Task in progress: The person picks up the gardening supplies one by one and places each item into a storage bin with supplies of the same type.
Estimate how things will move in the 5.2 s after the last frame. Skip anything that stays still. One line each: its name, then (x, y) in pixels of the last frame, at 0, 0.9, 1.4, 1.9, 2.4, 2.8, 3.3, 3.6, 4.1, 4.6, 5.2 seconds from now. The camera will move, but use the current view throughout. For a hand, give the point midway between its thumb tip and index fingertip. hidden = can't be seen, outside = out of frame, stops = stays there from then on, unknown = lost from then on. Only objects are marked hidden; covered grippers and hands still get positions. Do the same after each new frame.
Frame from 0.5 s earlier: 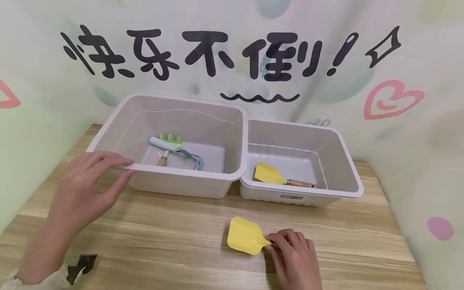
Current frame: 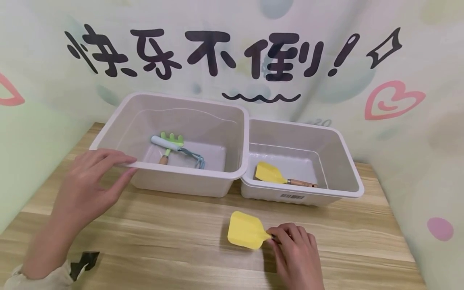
yellow shovel with wooden handle: (260, 234) (264, 227) (270, 220) (275, 213) (285, 203) (304, 187) (308, 172) (308, 164) (307, 154) (305, 146) (301, 140)
right hand: (268, 237) (271, 230) (277, 223) (281, 218) (293, 208) (311, 193) (317, 179) (317, 171) (317, 161) (314, 154) (308, 148)

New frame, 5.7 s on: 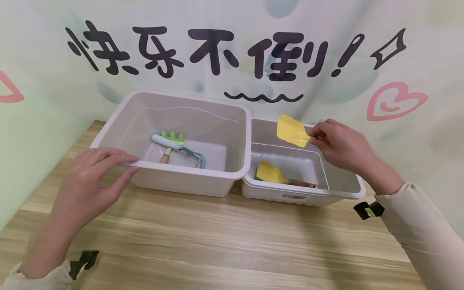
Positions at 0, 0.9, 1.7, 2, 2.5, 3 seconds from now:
yellow shovel with wooden handle: (302, 136) (284, 165) stops
right hand: (308, 142) (311, 121) (316, 135) (320, 142) (322, 152) (323, 159)

